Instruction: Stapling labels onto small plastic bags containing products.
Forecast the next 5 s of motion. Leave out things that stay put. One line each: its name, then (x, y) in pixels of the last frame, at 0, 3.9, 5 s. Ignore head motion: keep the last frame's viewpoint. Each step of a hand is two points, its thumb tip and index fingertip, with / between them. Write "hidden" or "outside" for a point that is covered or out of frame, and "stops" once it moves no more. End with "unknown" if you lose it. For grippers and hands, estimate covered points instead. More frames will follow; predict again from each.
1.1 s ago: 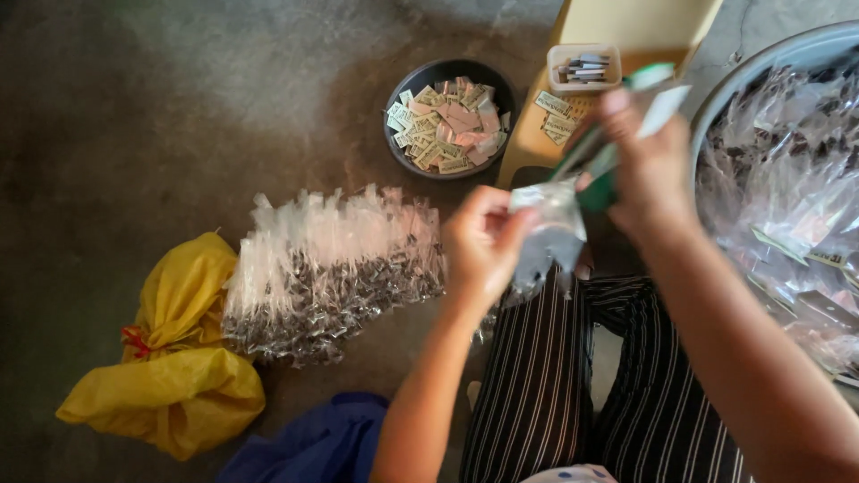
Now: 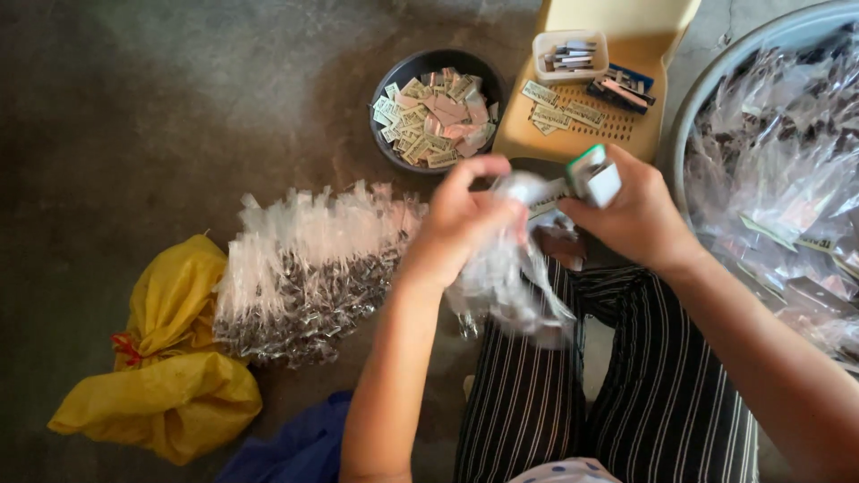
green and white stapler: (591, 177) (682, 222) (591, 189)
bunch of small plastic bags with a paper label: (517, 262) (632, 197) (540, 202)
small clear filled plastic bag: hidden (478, 229) (510, 159)
left hand: (501, 203)/(494, 175) (485, 242)/(471, 241) (536, 178)/(486, 171)
right hand: (564, 198)/(582, 176) (658, 202)/(670, 206) (567, 191)/(594, 173)

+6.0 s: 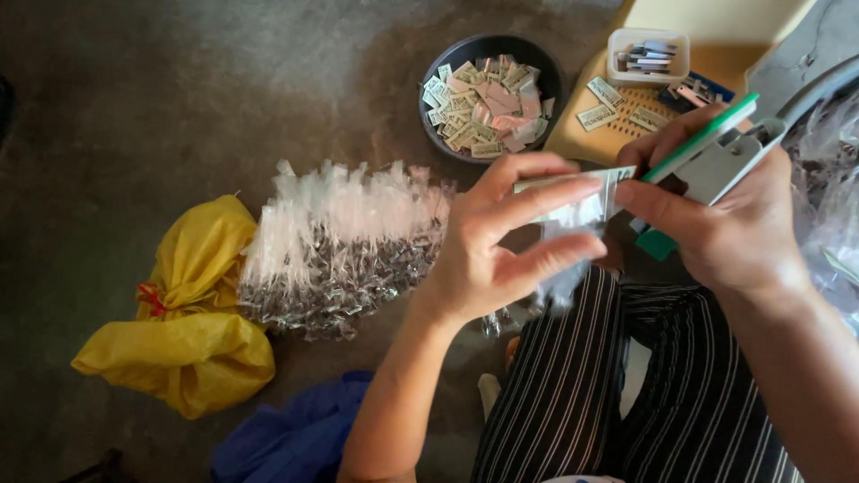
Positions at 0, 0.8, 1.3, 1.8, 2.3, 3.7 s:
green and white stapler: (705, 168) (677, 141) (646, 139) (617, 138) (591, 136) (678, 119)
bunch of small plastic bags with a paper label: (570, 225) (549, 220) (606, 228) (638, 232) (530, 179) (512, 223)
small clear filled plastic bag: (498, 319) (498, 319) (470, 311) (461, 241) (499, 147) hidden
left hand: (582, 228)/(587, 190) (557, 189)/(547, 172) (456, 280)/(452, 279) (457, 255)/(449, 258) (503, 200)/(484, 194) (500, 198)/(481, 189)
right hand: (620, 196)/(655, 161) (643, 108)/(650, 109) unknown

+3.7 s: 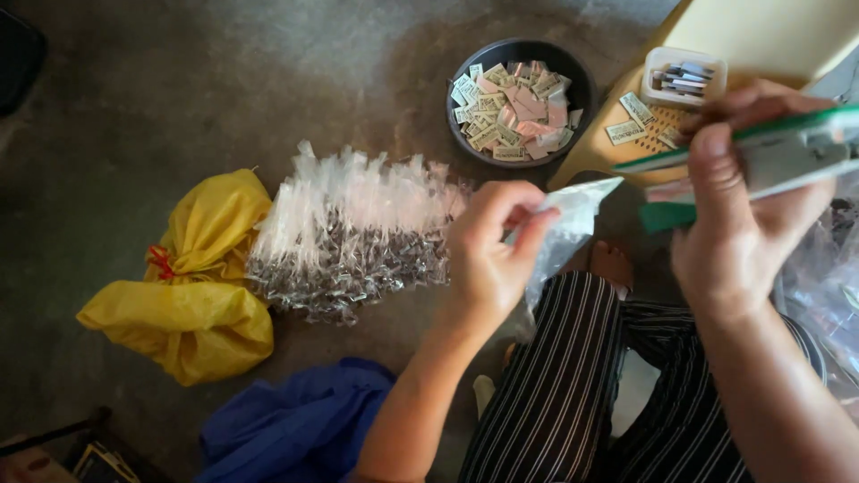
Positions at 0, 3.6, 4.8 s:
green and white stapler: (758, 158) hidden (752, 213)
bunch of small plastic bags with a paper label: (564, 235) hidden (621, 244)
small clear filled plastic bag: hidden (464, 158) (611, 234)
left hand: (555, 209)/(540, 197) (468, 168)/(462, 169) (653, 260)/(666, 213)

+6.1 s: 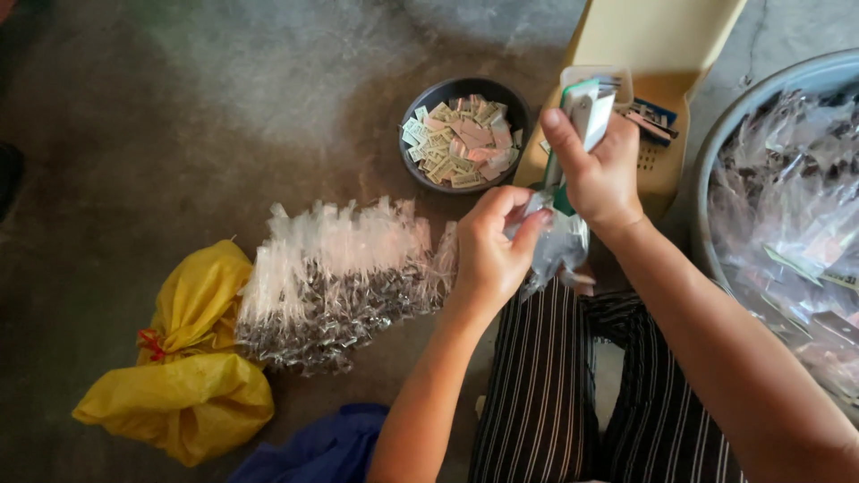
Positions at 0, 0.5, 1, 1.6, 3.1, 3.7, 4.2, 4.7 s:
green and white stapler: (581, 127) (650, 175) (654, 186) (585, 244) hidden hidden hidden hidden
bunch of small plastic bags with a paper label: (556, 244) (570, 242) (520, 217) (558, 229) hidden hidden hidden hidden
left hand: (544, 211)/(534, 201) (559, 203)/(556, 203) (510, 202)/(497, 193) (549, 241)/(524, 193) (526, 300)/(523, 280) (498, 292)/(494, 276) (404, 317)/(390, 311) (279, 314)/(230, 315)
right hand: (549, 120)/(561, 145) (700, 134)/(651, 150) (622, 194)/(626, 180) (568, 239)/(586, 221) outside (825, 331)/(846, 313) (615, 139)/(633, 121) unknown

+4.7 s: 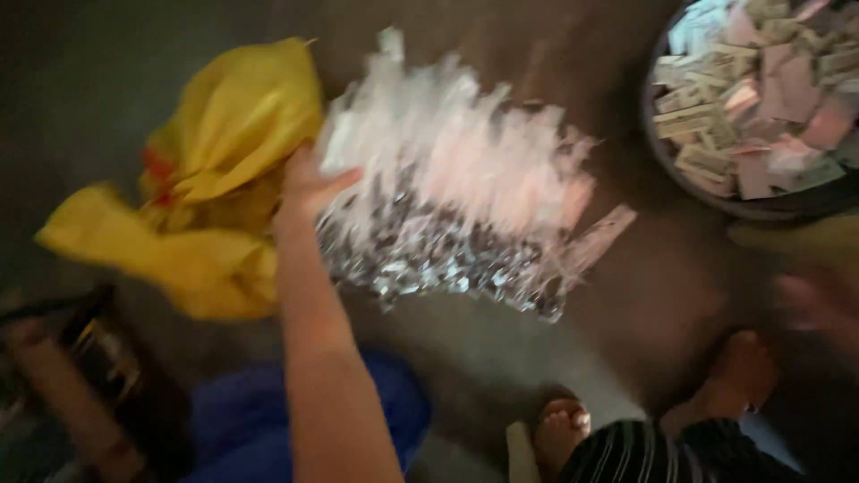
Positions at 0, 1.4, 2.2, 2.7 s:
pile of small filled plastic bags: (450, 188) (560, 255) (636, 307) (823, 357)
left hand: (359, 173)/(304, 139) (562, 232)/(511, 188) (600, 183)/(586, 134) outside

